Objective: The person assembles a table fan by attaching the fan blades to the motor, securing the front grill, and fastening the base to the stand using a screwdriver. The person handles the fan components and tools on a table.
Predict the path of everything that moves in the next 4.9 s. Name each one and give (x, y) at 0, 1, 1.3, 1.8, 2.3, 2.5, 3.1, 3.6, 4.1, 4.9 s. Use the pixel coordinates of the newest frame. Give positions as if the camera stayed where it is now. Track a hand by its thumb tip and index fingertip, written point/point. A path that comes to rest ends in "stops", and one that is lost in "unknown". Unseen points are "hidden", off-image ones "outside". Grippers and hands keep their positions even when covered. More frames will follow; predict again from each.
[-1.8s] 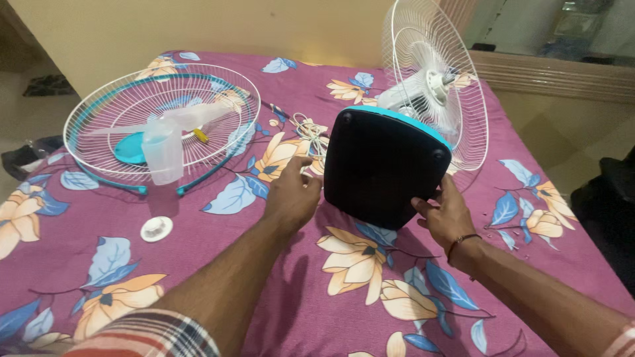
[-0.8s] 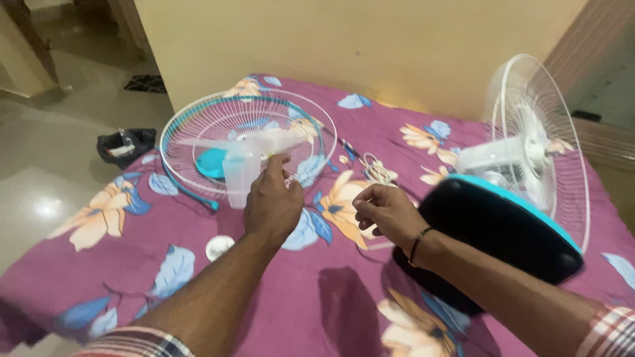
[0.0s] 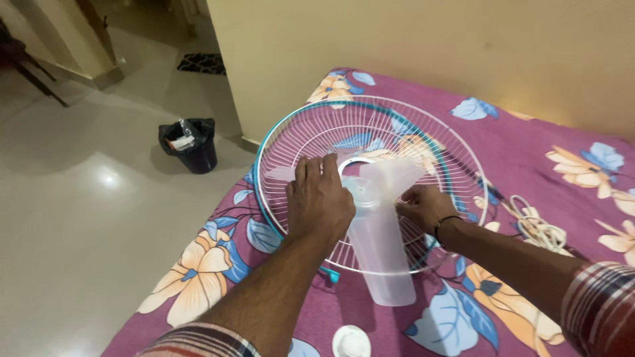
translucent plastic fan blades: (367, 190) (350, 193) (352, 189) (334, 165) (337, 181) (340, 185) (350, 202) stops
yellow screwdriver: (401, 201) (448, 218) (499, 234) (507, 258) (531, 300) (551, 328) outside outside outside outside
left hand: (341, 193)/(330, 158) (392, 241)/(372, 211) (390, 245)/(362, 202) (349, 209)/(335, 185) (349, 235)/(339, 204) (359, 238)/(347, 204) (513, 347)/(497, 299) outside outside outside
right hand: (398, 207)/(405, 206) (459, 230)/(460, 231) (508, 252)/(504, 249) (516, 279)/(512, 275) (536, 322)/(533, 321) (559, 346)/(554, 340) outside outside outside outside

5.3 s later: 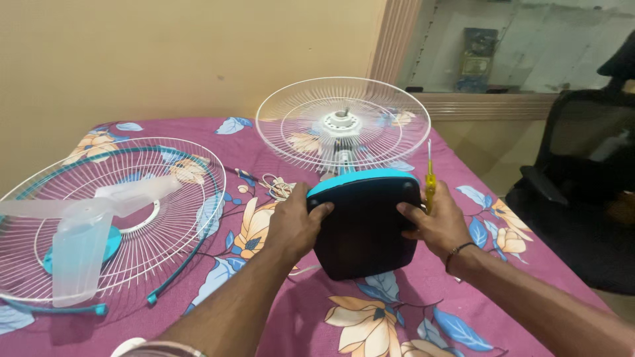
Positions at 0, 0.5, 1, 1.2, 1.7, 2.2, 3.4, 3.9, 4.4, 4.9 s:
table fan body with black and teal base: (359, 196) (365, 199) (371, 225) (374, 226) (373, 226) (368, 237) (369, 229) stops
yellow screwdriver: (431, 182) (437, 194) (442, 190) (448, 200) (451, 222) (449, 227) (429, 227) (426, 223) (431, 222) (432, 222)
left hand: (328, 206)/(310, 204) (341, 205)/(320, 198) (425, 205)/(419, 158) (413, 202)/(404, 170) (410, 204)/(405, 171) (417, 197)/(410, 168) (414, 198)/(407, 165) (402, 196)/(402, 164) stops
right hand: (400, 207)/(417, 193) (410, 212)/(423, 202) (440, 196)/(423, 199) (446, 209)/(433, 219) (452, 233)/(441, 238) (455, 238)/(443, 241) (440, 241)/(421, 242) (435, 234)/(418, 237) (443, 235)/(423, 240) (442, 231)/(420, 235)

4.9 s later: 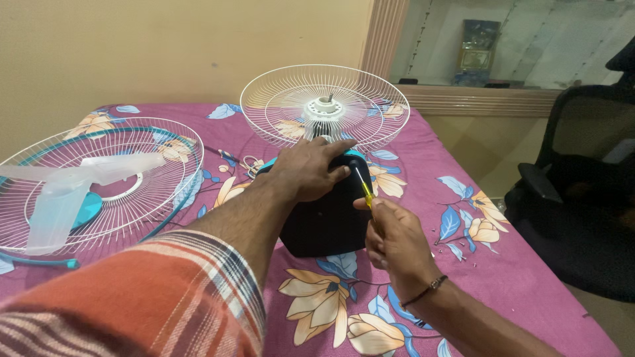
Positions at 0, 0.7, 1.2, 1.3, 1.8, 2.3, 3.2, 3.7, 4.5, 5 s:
table fan body with black and teal base: (324, 206) (323, 206) (324, 206) (324, 206) (316, 177) (336, 141) (319, 153) (329, 164) (340, 154) (338, 151)
yellow screwdriver: (367, 194) (372, 203) (373, 203) (375, 202) (378, 201) (400, 143) (389, 161) (394, 153) (378, 121) (373, 127)
left hand: (348, 173)/(352, 140) (352, 172)/(355, 140) (351, 175)/(353, 138) (342, 180)/(340, 135) (296, 179)/(276, 173) (310, 101)/(281, 89) (296, 113)/(270, 106) (345, 128)/(323, 109) (360, 110)/(339, 99) (357, 111)/(337, 97)
right hand: (375, 203)/(357, 207) (381, 202)/(355, 205) (382, 205)/(354, 206) (385, 203)/(358, 202) (388, 202)/(371, 208) (408, 153)/(399, 161) (377, 164)/(375, 178) (385, 159)/(385, 169) (388, 125)/(375, 138) (381, 138)/(371, 134)

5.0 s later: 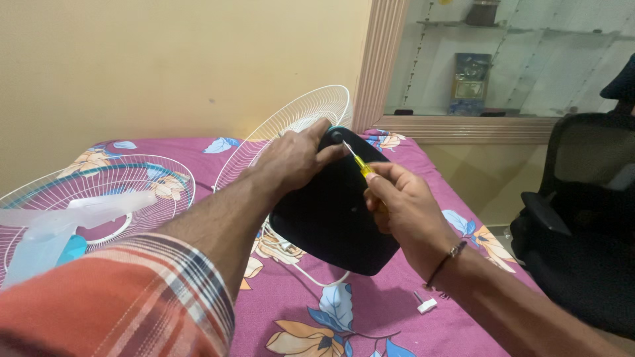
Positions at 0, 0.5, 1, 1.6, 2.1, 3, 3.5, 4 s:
table fan body with black and teal base: (329, 190) (324, 203) (322, 202) (321, 198) stops
yellow screwdriver: (363, 168) (358, 183) (343, 182) (339, 178) (335, 164) (334, 149) (337, 145) (350, 167)
left hand: (347, 151)/(328, 134) (336, 171)/(318, 151) (331, 162)/(313, 150) (329, 158)/(310, 137) (333, 152)/(311, 139) (331, 144)/(308, 134) (331, 143)/(311, 135) (342, 148)/(323, 138)
right hand: (372, 179)/(362, 175) (373, 189)/(360, 197) (357, 185)/(346, 204) (354, 180)/(337, 196) (347, 167)/(332, 180) (342, 146)/(347, 159) (354, 166)/(360, 158) (365, 166)/(343, 175)

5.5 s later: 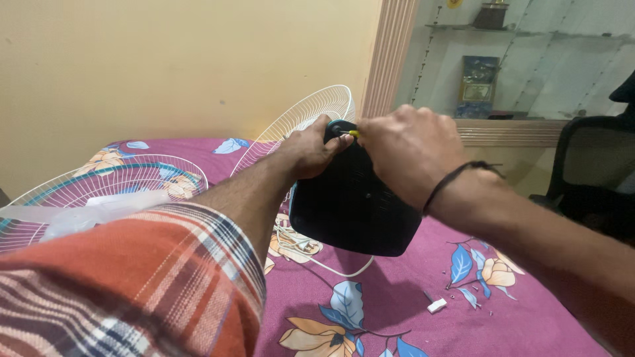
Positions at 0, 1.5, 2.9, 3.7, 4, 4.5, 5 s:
yellow screwdriver: (354, 133) (364, 161) (360, 136) (377, 161) (370, 155) (366, 156) (369, 145)
right hand: (367, 143)/(371, 140) (377, 160)/(352, 163) (373, 142)/(375, 145) (395, 158)/(365, 168) (383, 158)/(356, 158) (382, 155)/(355, 160) (380, 138)/(363, 156)

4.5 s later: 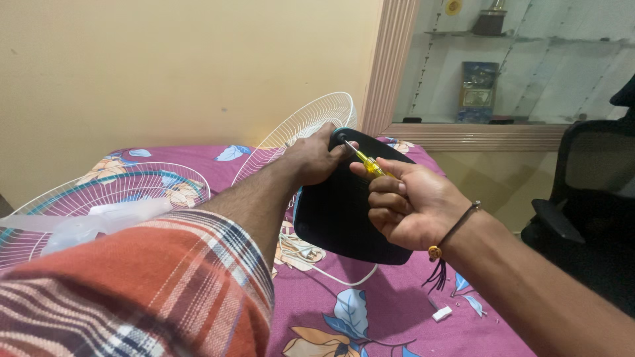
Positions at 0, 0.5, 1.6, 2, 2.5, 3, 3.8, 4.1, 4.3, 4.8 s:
yellow screwdriver: (368, 164) (371, 153) (364, 148) (378, 144) (370, 165) (369, 158) (363, 144) (372, 144) (381, 159) (366, 158)
right hand: (383, 163)/(357, 167) (381, 146)/(366, 163) (366, 157)/(367, 144) (388, 149)/(386, 148) (384, 160)/(360, 169) (381, 152)/(363, 169) (363, 154)/(359, 136) (380, 146)/(377, 147) (395, 158)/(368, 167) (382, 162)/(356, 160)

